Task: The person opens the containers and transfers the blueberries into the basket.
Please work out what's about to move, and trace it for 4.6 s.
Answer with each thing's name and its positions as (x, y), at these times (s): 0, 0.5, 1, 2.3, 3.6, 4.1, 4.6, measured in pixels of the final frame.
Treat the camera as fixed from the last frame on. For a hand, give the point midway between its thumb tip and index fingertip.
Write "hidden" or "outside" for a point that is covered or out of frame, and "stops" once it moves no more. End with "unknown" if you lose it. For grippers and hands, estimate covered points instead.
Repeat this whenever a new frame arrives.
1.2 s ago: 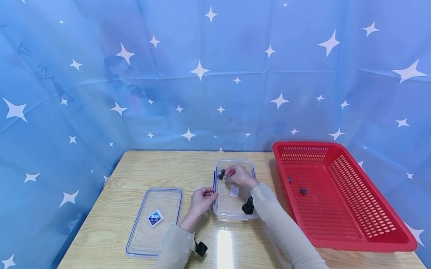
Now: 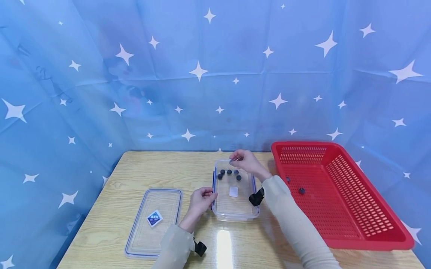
blueberry: (232, 160) (241, 155) (256, 152) (302, 157) (290, 179) stops
right hand: (236, 161) (245, 154) (261, 151) (309, 156) (300, 152) (285, 147) (268, 147)

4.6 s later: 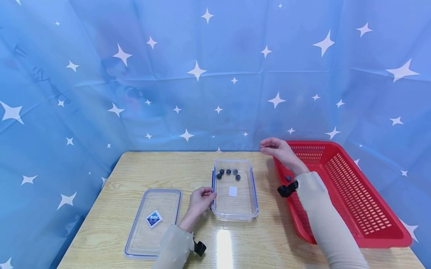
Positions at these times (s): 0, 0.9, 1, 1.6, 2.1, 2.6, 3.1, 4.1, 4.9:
blueberry: (219, 176) (219, 176) (219, 176) (219, 176) (219, 176) (219, 176) (219, 180) (221, 172) (239, 158)
right hand: (266, 147) (237, 158) (234, 160) (225, 169) (225, 171) (225, 175) (223, 179) (230, 168) (245, 156)

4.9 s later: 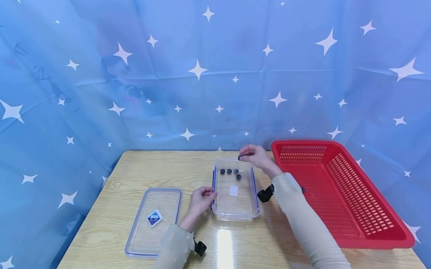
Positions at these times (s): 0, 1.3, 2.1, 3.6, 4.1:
blueberry: (240, 158) (283, 154) (307, 160) (296, 181) (296, 181)
right hand: (246, 156) (291, 152) (314, 159) (290, 152) (270, 149)

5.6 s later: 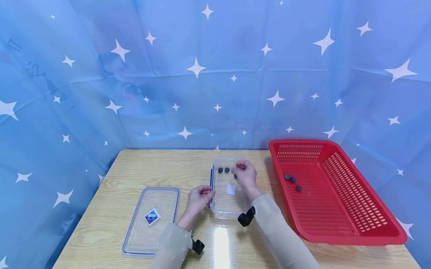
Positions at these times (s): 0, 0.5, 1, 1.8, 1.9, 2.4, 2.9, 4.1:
blueberry: (236, 176) hidden hidden (232, 179) (232, 179) (229, 181) (228, 181) (227, 162)
right hand: (240, 167) (240, 170) (240, 171) (239, 176) (238, 178) (235, 181) (233, 182) (233, 163)

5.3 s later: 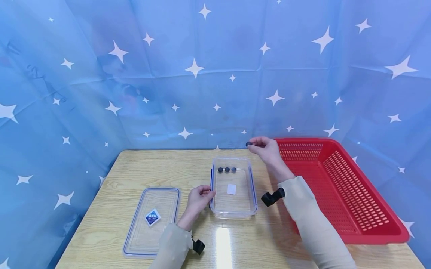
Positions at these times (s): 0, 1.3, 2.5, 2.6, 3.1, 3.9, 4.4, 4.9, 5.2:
blueberry: (248, 144) (306, 148) hidden hidden hidden hidden hidden hidden hidden
right hand: (255, 144) (312, 148) (306, 152) (301, 151) (280, 146) (251, 149) (241, 157) (239, 161) (238, 163)

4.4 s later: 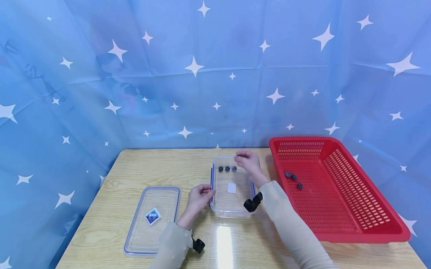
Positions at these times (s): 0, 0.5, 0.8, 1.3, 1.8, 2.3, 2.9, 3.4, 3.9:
blueberry: (234, 169) (234, 169) (234, 169) (233, 170) (232, 172) (226, 176) (225, 177) (227, 169) (235, 156)
right hand: (241, 156) (240, 160) (238, 161) (238, 167) (238, 171) (234, 174) (230, 176) (232, 168) (239, 154)

